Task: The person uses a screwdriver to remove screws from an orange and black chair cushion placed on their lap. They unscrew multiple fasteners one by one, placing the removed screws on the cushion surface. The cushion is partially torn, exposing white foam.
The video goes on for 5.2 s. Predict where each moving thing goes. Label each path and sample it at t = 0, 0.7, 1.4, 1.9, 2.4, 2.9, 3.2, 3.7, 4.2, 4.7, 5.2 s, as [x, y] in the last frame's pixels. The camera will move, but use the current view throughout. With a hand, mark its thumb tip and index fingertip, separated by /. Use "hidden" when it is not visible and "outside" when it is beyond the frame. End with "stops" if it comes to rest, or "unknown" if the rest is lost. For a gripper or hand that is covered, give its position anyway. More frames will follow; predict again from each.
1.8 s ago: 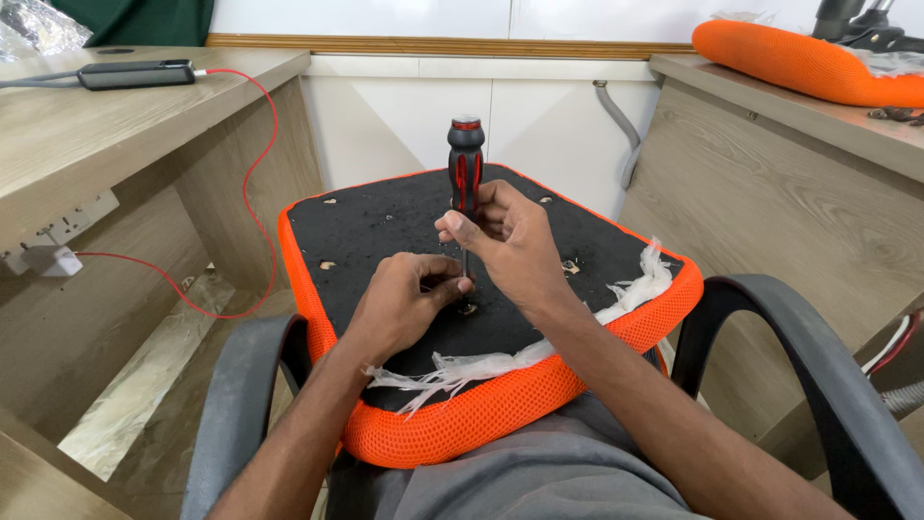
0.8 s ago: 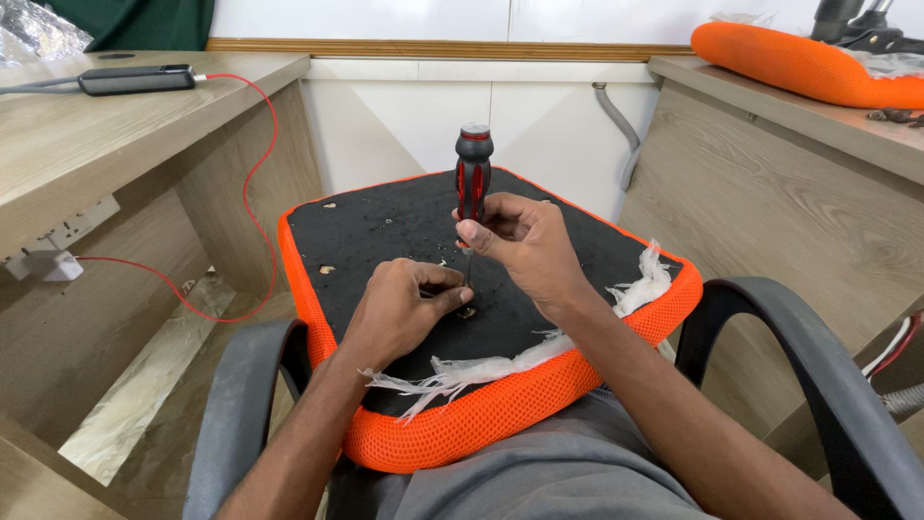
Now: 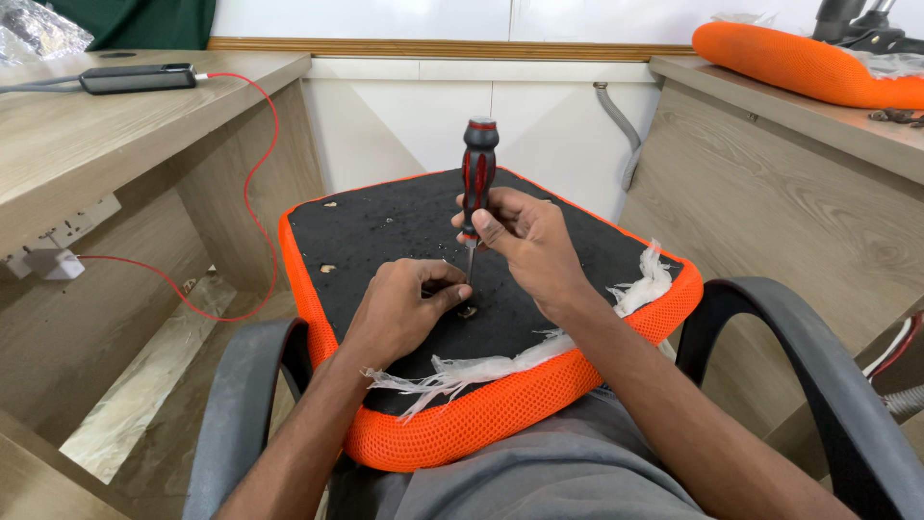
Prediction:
red and black screwdriver: [475, 199] [645, 171] [637, 238] [681, 247] [632, 174] [621, 187] [616, 192] [620, 190] [625, 191] [649, 169] [634, 191]
orange and black seat cushion: [476, 298] [470, 289] [479, 272] [494, 274] stops
black screw: hidden hidden hidden hidden hidden hidden hidden hidden hidden [570, 264] [489, 243]
left hand: [465, 291]/[464, 283] [377, 285]/[336, 277] [356, 259]/[331, 257] [359, 250]/[335, 260] [378, 235]/[359, 229] [575, 267]/[577, 258] [581, 270]/[580, 266] [588, 261]/[579, 264] [578, 298]/[578, 278] [569, 264]/[571, 251] [492, 246]/[491, 241]
right hand: [477, 213]/[464, 201] [643, 164]/[636, 174] [618, 228]/[621, 238] [654, 244]/[678, 258] [614, 175]/[622, 197] [590, 162]/[617, 192] [581, 174]/[610, 204] [583, 171]/[613, 199] [587, 171]/[617, 198] [612, 143]/[638, 177] [604, 160]/[617, 197]

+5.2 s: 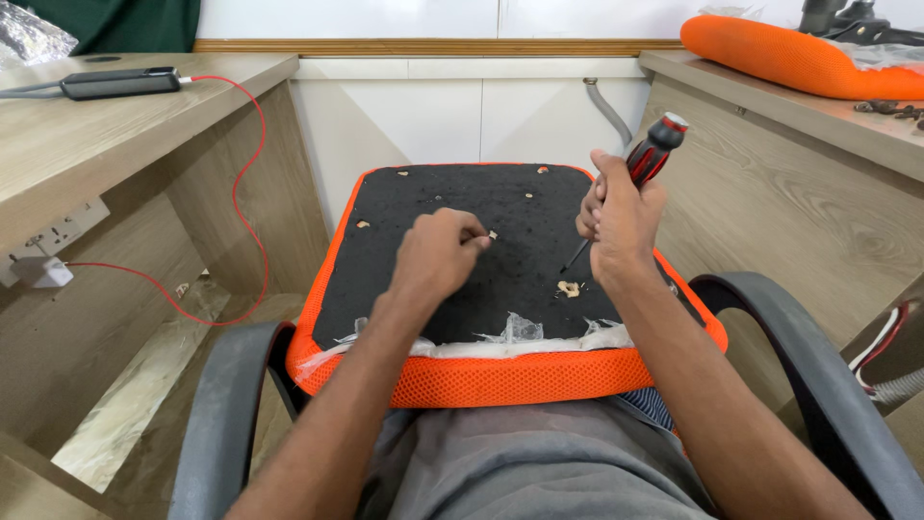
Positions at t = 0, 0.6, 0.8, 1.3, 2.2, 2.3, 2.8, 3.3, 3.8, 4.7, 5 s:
red and black screwdriver: [630, 185] [591, 191] [597, 190] [651, 218] [655, 226] [655, 224] [620, 201] [641, 227] [656, 212] [678, 217] [687, 215]
orange and black seat cushion: [495, 269] [495, 269] [495, 269] [499, 265] [495, 248] [481, 249] [461, 244] [459, 250] [455, 246] [468, 263] [472, 262]
black screw: [484, 240] [412, 232] stops
left hand: [487, 243]/[486, 238] [439, 256]/[441, 250] [407, 274]/[389, 262] [367, 267]/[321, 286] [426, 339]/[432, 249] [402, 334]/[411, 248] [359, 262]/[340, 264] [383, 277]/[340, 283] [339, 260]/[289, 239] [308, 238]/[284, 235] [309, 234]/[283, 220]
right hand: [599, 154]/[613, 191] [553, 177]/[570, 215] [561, 178]/[570, 199] [642, 228]/[660, 233] [632, 236]/[657, 258] [629, 240]/[647, 260] [604, 213]/[623, 233] [605, 215]/[614, 228] [630, 197]/[634, 199] [655, 217]/[659, 222] [663, 221]/[668, 225]

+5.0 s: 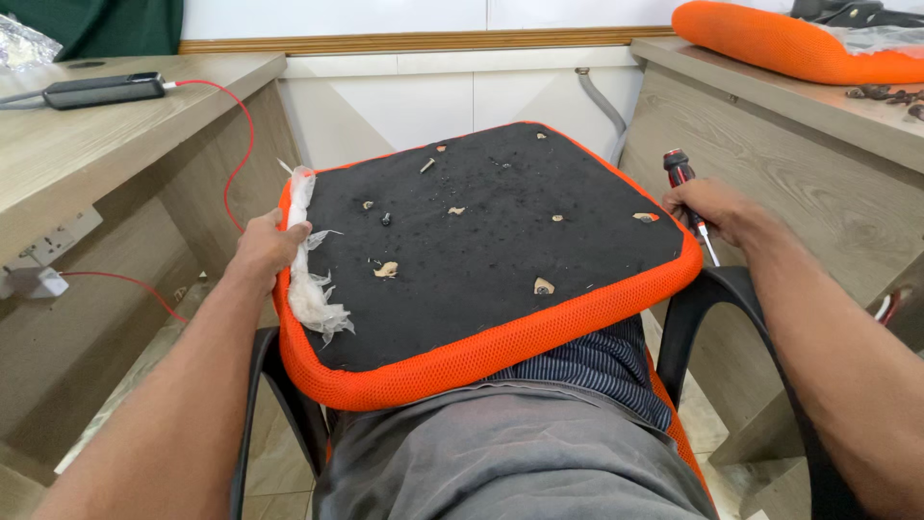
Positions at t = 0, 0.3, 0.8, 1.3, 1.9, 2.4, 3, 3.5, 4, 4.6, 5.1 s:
red and black screwdriver: [690, 202] [661, 193] [682, 210] [704, 211] [703, 212] [629, 128] [573, 167] [560, 169] [574, 164] [567, 163] [559, 161]
orange and black seat cushion: [471, 253] [472, 253] [473, 261] [483, 261] [483, 256] [488, 263] stops
left hand: [307, 227]/[281, 213] [321, 228]/[290, 237] [321, 230]/[293, 238] [325, 228]/[299, 230] [321, 235]/[293, 227] [359, 228]/[365, 221] [532, 280]/[537, 267] [553, 268]/[559, 260] [554, 266]/[562, 259] [551, 265]/[558, 256] [554, 271]/[551, 258]
right hand: [666, 208]/[671, 213] [634, 200]/[646, 211] [646, 211]/[666, 221] [665, 216]/[688, 230] [666, 213]/[683, 232] [599, 135]/[625, 155] [522, 146]/[569, 171] [505, 165]/[539, 185] [520, 149]/[556, 176] [509, 152]/[543, 177] [505, 155]/[558, 181]

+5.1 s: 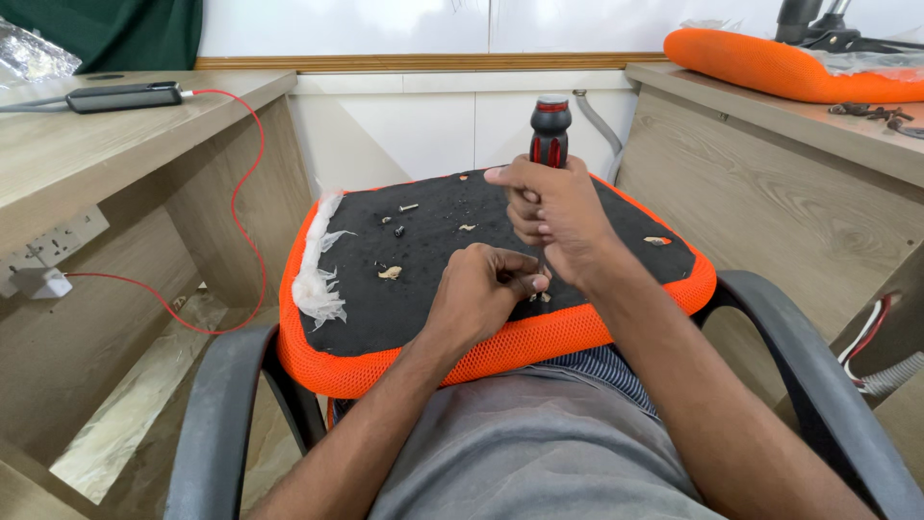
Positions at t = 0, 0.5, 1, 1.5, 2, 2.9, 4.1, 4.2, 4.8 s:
left hand: [545, 280]/[543, 269] [541, 282]/[541, 268] [543, 287]/[536, 278] [541, 289]/[536, 280] [542, 273]/[546, 272] [547, 264]/[545, 267] stops
right hand: [498, 171]/[546, 194] [506, 154]/[528, 189] [506, 182]/[556, 194] [556, 142]/[541, 144] [555, 163]/[522, 163] [572, 162]/[531, 159] [571, 162]/[533, 164] stops

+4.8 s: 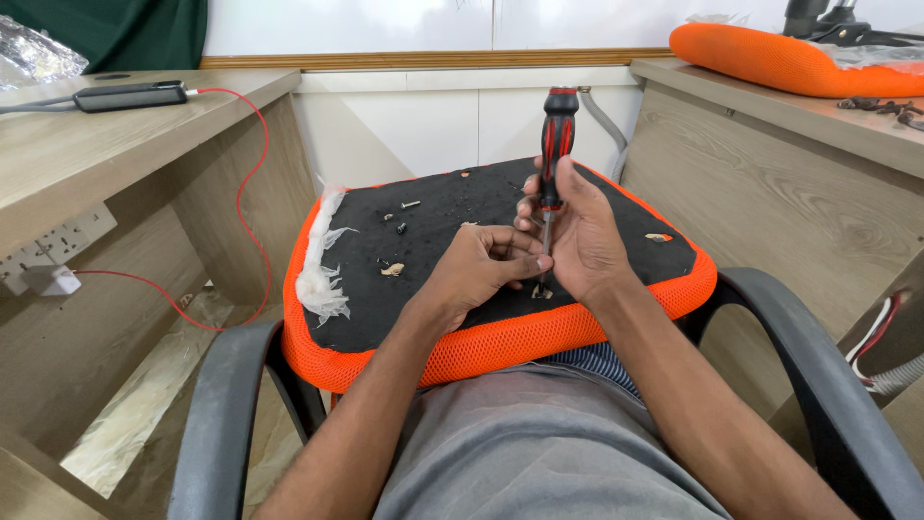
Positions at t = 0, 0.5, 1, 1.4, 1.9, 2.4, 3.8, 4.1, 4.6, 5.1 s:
right hand: [572, 157]/[538, 165] [574, 157]/[539, 166] [570, 160]/[529, 162] [570, 160]/[532, 171] [565, 164]/[537, 171] [560, 166]/[527, 165] [568, 159]/[521, 166] [565, 161]/[523, 164] [558, 170]/[525, 171] [569, 162]/[529, 168]

